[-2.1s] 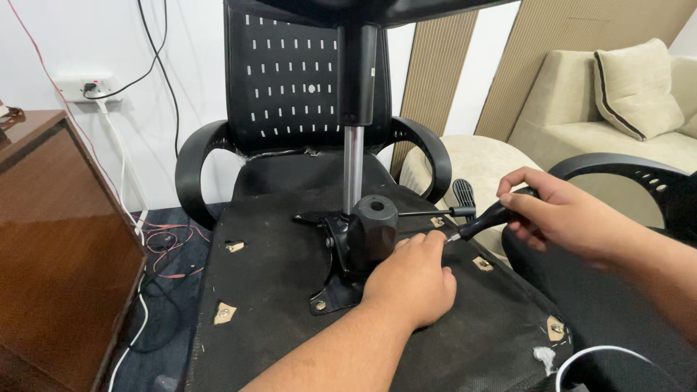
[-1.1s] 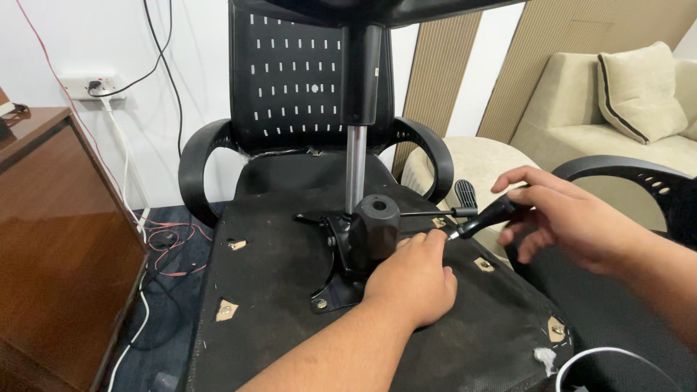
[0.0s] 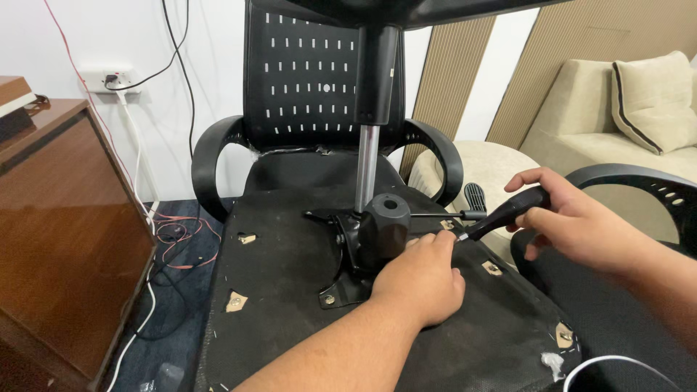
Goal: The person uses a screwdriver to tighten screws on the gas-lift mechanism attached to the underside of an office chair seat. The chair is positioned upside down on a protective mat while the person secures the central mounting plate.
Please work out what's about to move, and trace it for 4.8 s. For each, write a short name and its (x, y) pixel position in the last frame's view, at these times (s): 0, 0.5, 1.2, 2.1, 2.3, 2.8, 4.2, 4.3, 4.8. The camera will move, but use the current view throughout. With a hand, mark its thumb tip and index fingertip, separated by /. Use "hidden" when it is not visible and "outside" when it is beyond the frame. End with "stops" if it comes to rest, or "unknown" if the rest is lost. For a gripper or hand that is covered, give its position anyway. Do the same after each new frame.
left hand: (457, 275)/(447, 246) (455, 276)/(445, 250) (455, 275)/(446, 250) (455, 250)/(450, 248) (454, 249)/(450, 251) (466, 251)/(455, 239) (473, 236)/(459, 225) (473, 237)/(459, 224) (478, 245)/(460, 234)
right hand: (523, 205)/(508, 196) (524, 198)/(508, 198) (531, 203)/(513, 198) (525, 208)/(505, 188) (527, 200)/(510, 200) (521, 208)/(506, 197) (554, 204)/(556, 207) (548, 199)/(534, 197) (520, 216)/(508, 211)

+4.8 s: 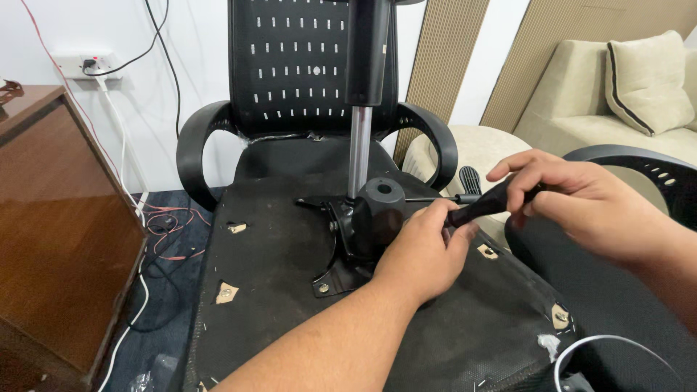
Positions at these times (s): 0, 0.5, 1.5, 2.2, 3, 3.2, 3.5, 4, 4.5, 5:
black-handled screwdriver: (479, 208) (483, 210) (485, 212) (485, 215) (486, 219) (484, 220) (486, 217) (485, 218) (487, 217) (485, 223)
right hand: (518, 198)/(505, 194) (541, 198)/(532, 188) (521, 183)/(507, 163) (522, 207)/(513, 195) (522, 202)/(519, 193) (520, 207)/(510, 198) (528, 203)/(514, 187) (534, 207)/(514, 182) (536, 198)/(520, 175) (514, 208)/(506, 189)

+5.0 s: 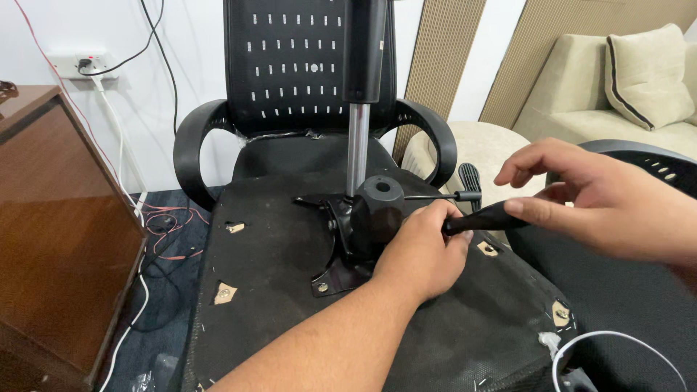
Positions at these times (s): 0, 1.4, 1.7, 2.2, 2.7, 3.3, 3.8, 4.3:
right hand: (510, 203)/(503, 185) (519, 198)/(511, 188) (526, 219)/(518, 218) (516, 222)/(514, 217) (514, 220)/(501, 205) (528, 209)/(513, 197) (516, 210)/(504, 197) (515, 209)/(503, 196)

